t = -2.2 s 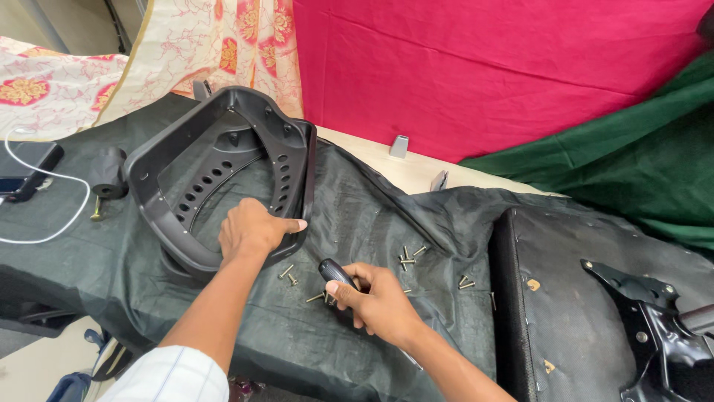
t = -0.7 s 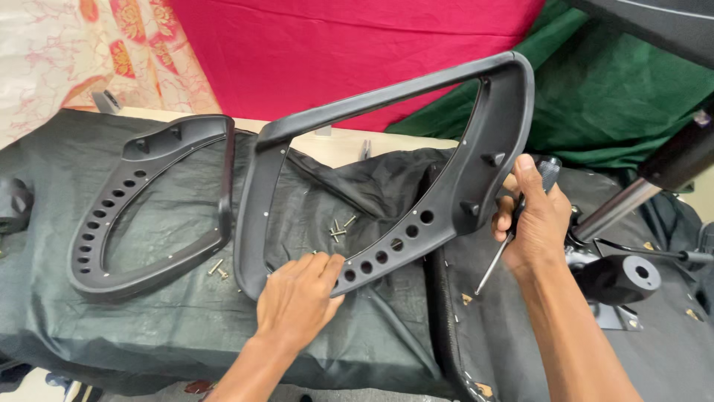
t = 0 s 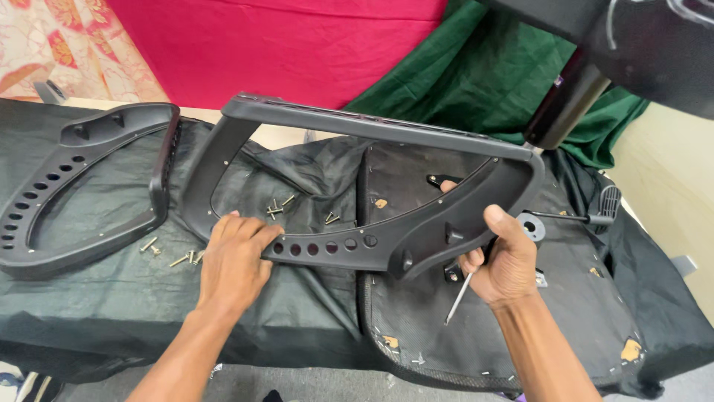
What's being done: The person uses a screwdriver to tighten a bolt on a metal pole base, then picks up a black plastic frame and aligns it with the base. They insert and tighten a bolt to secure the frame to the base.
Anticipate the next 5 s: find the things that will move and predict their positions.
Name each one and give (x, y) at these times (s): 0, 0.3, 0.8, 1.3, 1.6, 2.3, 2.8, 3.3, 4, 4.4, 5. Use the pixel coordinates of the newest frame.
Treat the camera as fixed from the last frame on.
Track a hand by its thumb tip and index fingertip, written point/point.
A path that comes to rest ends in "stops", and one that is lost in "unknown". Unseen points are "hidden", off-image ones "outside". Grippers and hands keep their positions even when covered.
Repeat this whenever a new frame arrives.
black plastic armrest frame: (368, 190) (384, 213) (446, 252) (546, 268) (707, 298) outside outside outside outside outside (707, 217)
black-handled screwdriver: (480, 262) (540, 266) (640, 331) outside outside outside outside outside outside outside outside
black paddle lever: (580, 218) (580, 218) (580, 218) (580, 218) (580, 218) (580, 218) (580, 218) (580, 218) (602, 212) (606, 205) (597, 186)
left hand: (264, 259)/(278, 229) (269, 258)/(290, 234) (327, 260)/(345, 246) (410, 282)/(431, 267) (533, 305)/(567, 287) (631, 271)/(664, 263) (606, 252)/(633, 242) (602, 210)/(647, 167) (596, 224)/(569, 221) (605, 215)/(568, 220) (600, 195)/(560, 199)
right hand: (496, 210)/(453, 192) (570, 234)/(509, 202) (646, 328)/(620, 277) outside outside outside outside outside outside outside outside

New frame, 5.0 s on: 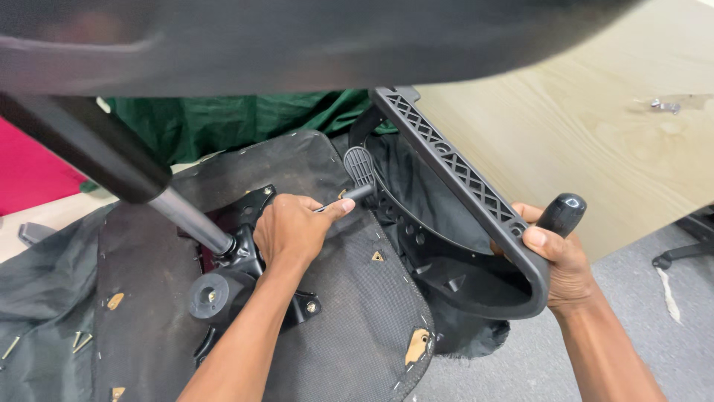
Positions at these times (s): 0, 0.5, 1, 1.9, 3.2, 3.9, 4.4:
black plastic armrest frame: (452, 201) (447, 207) (453, 227) (406, 242) (382, 257) (389, 246) (388, 251)
black-handled screwdriver: (556, 223) (545, 231) (544, 267) (481, 279) (475, 357) (476, 332) (489, 241)
black paddle lever: (337, 202) (346, 190) (344, 180) (334, 170) stops
left hand: (350, 208)/(323, 219) (357, 198)/(326, 208) (358, 187)/(329, 206) (350, 173)/(323, 190) (341, 170)/(313, 189) (345, 171)/(316, 196) (347, 171)/(317, 201)
right hand: (532, 233)/(504, 230) (514, 241)/(494, 232) (503, 275)/(488, 269) (435, 303)/(453, 295) (407, 364)/(443, 328) (418, 332)/(451, 314) (470, 200)/(478, 175)

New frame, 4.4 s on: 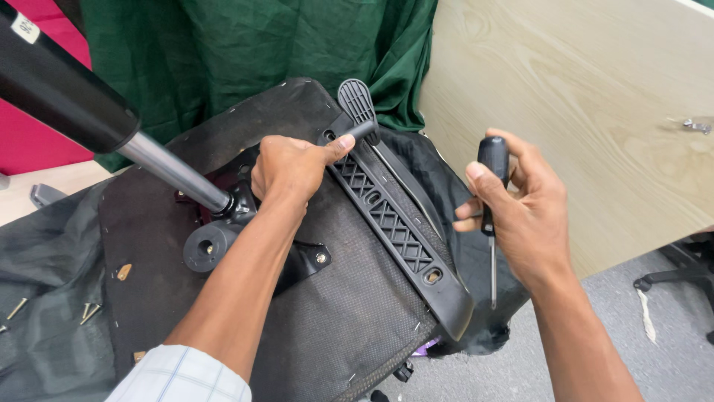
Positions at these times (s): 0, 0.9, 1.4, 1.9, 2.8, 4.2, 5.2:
black plastic armrest frame: (393, 223) (393, 220) (403, 215) (393, 226) (401, 230) (404, 227) (409, 238)
black-handled screwdriver: (492, 207) (291, 280) (280, 230) stops
metal bolt: (91, 313) (91, 313) (91, 313) (91, 313) (91, 313) (237, 332) (343, 149)
left hand: (353, 144)/(323, 174) (334, 116)/(325, 162) (331, 112)/(328, 154) (337, 119)/(325, 161) (158, 310)/(154, 329) (248, 331)/(229, 324) (350, 132)/(340, 133)
right hand: (475, 169)/(482, 146) (291, 275)/(332, 248) (300, 228)/(320, 208) (375, 220)/(383, 227) (376, 219)/(377, 226) (375, 212)/(375, 225) (377, 221)/(386, 172)

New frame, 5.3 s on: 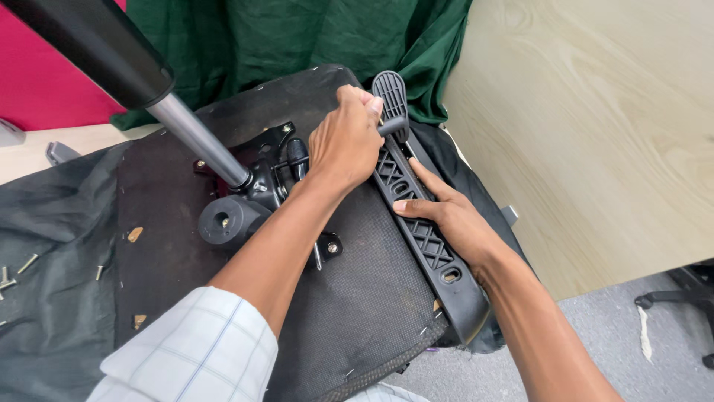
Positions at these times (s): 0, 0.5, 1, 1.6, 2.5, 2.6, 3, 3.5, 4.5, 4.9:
black plastic armrest frame: (424, 229) (425, 224) (419, 220) (422, 224) (427, 222) (427, 223) (419, 216) stops
metal bolt: (378, 117) (376, 104) (371, 97) (374, 99) (418, 196) (423, 209) (449, 266) (451, 273) hidden hidden
left hand: (377, 98)/(367, 105) (372, 80)/(363, 96) (367, 74)/(364, 97) (366, 75)/(365, 98) (377, 116)/(366, 117) (397, 163)/(387, 158) (449, 269)/(449, 258) (454, 280)/(449, 269) (446, 284)/(469, 267) (477, 282)/(460, 276)
right hand: (396, 208)/(411, 160) (403, 200)/(414, 157) (422, 210)/(435, 182) (406, 216)/(408, 219) (411, 213)/(413, 215) (413, 214)/(411, 212) (409, 212)/(426, 217) stops

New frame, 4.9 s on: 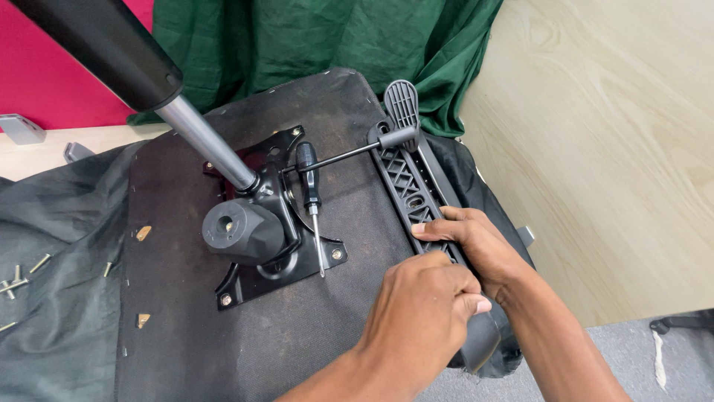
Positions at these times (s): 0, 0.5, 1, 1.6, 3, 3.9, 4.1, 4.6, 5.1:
left hand: (487, 305)/(470, 298) (479, 316)/(452, 305) (481, 312)/(465, 292) (485, 312)/(460, 288) (479, 296)/(463, 297) (464, 309)/(483, 294) (479, 302)/(475, 292) (459, 310)/(475, 293) (480, 301)/(458, 294)

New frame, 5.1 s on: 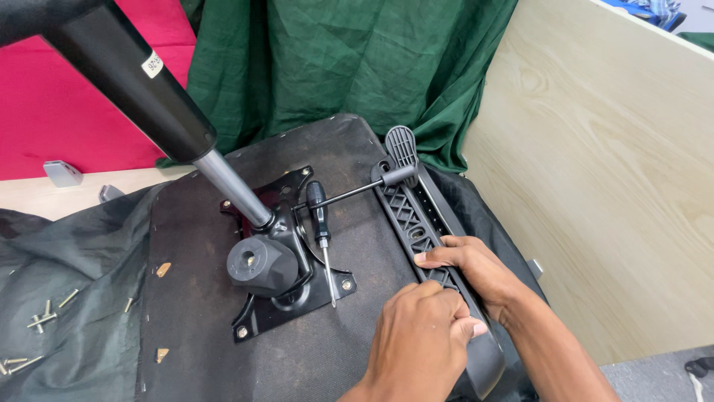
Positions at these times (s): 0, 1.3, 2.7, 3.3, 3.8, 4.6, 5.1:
metal bolt: hidden outside outside hidden hidden (59, 302) (375, 230)
left hand: (481, 328)/(460, 321) (468, 333)/(467, 324) (149, 324)/(155, 319) (46, 373)/(35, 377) (38, 381)/(24, 380) (88, 303)/(51, 295) (392, 229)/(387, 208)
right hand: (422, 257)/(437, 252) (424, 258)/(434, 266) (423, 261)/(426, 268) (421, 260)/(425, 266) (420, 262)/(423, 265) (416, 258)/(420, 259) (417, 256)/(424, 257)

